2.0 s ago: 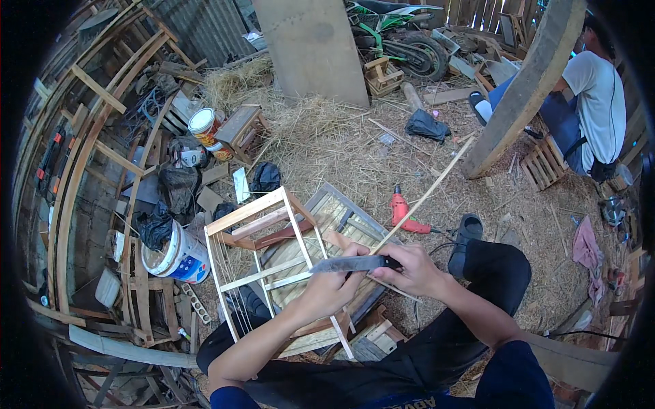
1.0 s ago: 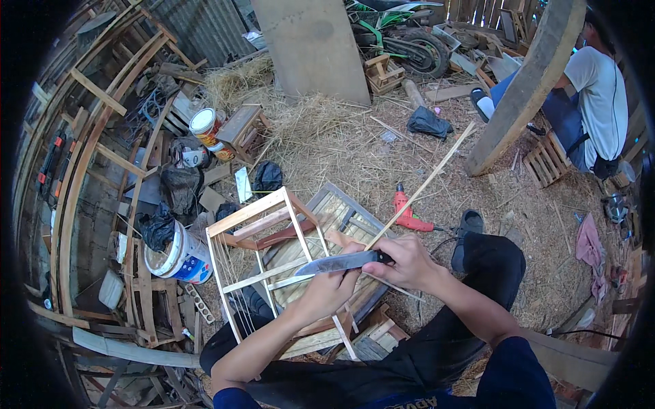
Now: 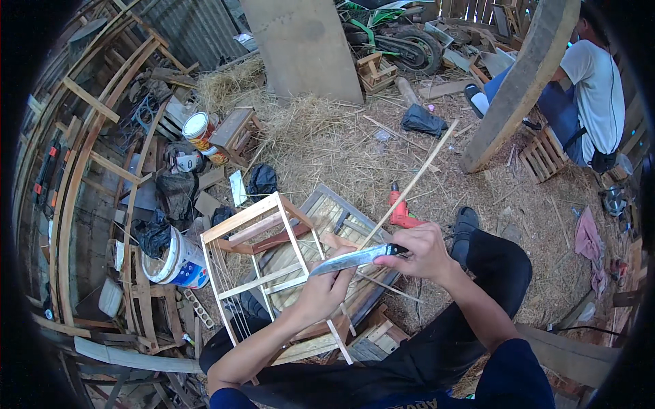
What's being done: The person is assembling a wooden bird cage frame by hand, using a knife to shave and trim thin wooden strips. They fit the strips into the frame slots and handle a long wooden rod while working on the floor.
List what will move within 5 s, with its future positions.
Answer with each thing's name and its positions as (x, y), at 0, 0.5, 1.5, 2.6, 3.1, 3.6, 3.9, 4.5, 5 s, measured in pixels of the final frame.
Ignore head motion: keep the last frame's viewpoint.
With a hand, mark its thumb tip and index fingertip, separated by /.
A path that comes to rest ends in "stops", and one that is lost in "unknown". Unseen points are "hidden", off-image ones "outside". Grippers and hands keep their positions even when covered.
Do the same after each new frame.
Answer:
knife with black handle: (360, 258) (355, 260) (350, 276) (397, 224) (379, 233) (378, 234) (374, 235) (347, 280) (345, 263)
long thin wooden strip: (407, 190) (404, 183) (415, 204) (379, 179) (352, 174) (354, 175) (347, 175) (405, 209) (401, 200)
left hand: (351, 264)/(356, 257) (353, 268)/(356, 267) (358, 280)/(359, 276) (343, 252)/(343, 270) (338, 250)/(346, 258) (339, 249)/(343, 262) (335, 249)/(345, 255) (362, 277)/(361, 270) (354, 269)/(355, 270)
right hand: (373, 266)/(392, 249) (369, 268)/(390, 251) (365, 286)/(377, 265) (406, 234)/(426, 229) (392, 243)/(405, 228) (388, 245)/(410, 238) (385, 246)/(408, 237) (361, 285)/(379, 263) (367, 267)/(392, 248)

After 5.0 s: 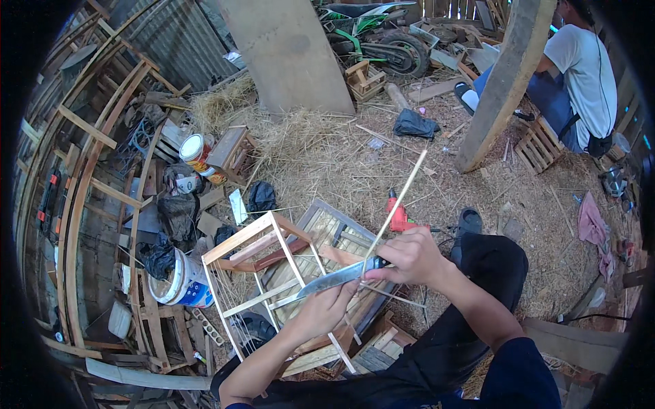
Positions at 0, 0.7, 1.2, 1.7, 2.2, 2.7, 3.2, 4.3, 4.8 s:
knife with black handle: (343, 275) (390, 234) (371, 245) (343, 280) (339, 268) (393, 215) (394, 216) (385, 215) (362, 251)
long thin wooden strip: (394, 210) (361, 195) (326, 200) (376, 208) (365, 206) (368, 209) (370, 206) (371, 219) (385, 218)
left hand: (352, 281)/(354, 282) (337, 269)/(338, 284) (328, 265)/(337, 270) (360, 279)/(361, 286) (352, 270)/(359, 285) (351, 274)/(359, 284) (350, 269)/(366, 263) (353, 279)/(361, 288) (367, 275)/(374, 277)
right hand: (365, 278)/(388, 258) (398, 244)/(425, 233) (384, 256)/(408, 245) (358, 287)/(377, 268) (355, 274)/(381, 254) (402, 229)/(413, 212) (401, 232)/(421, 226) (388, 237)/(402, 227) (367, 265)/(375, 253)

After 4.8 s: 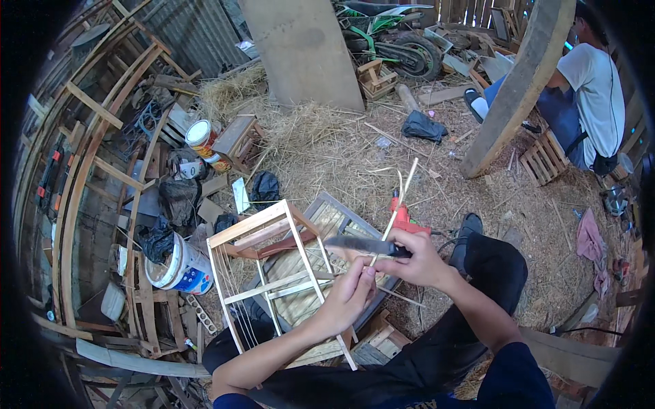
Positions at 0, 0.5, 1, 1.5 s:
knife with black handle: (368, 245) (385, 175) (326, 252) (333, 224)
long thin wooden strip: (394, 215) (380, 191) (307, 243) (319, 230)
left hand: (373, 269)/(378, 272) (323, 272)/(321, 247) (254, 308)/(238, 288) (264, 311)/(235, 283)
right hand: (373, 260)/(381, 249) (372, 204)/(377, 218) (319, 274)/(321, 267) (314, 271)/(317, 246)

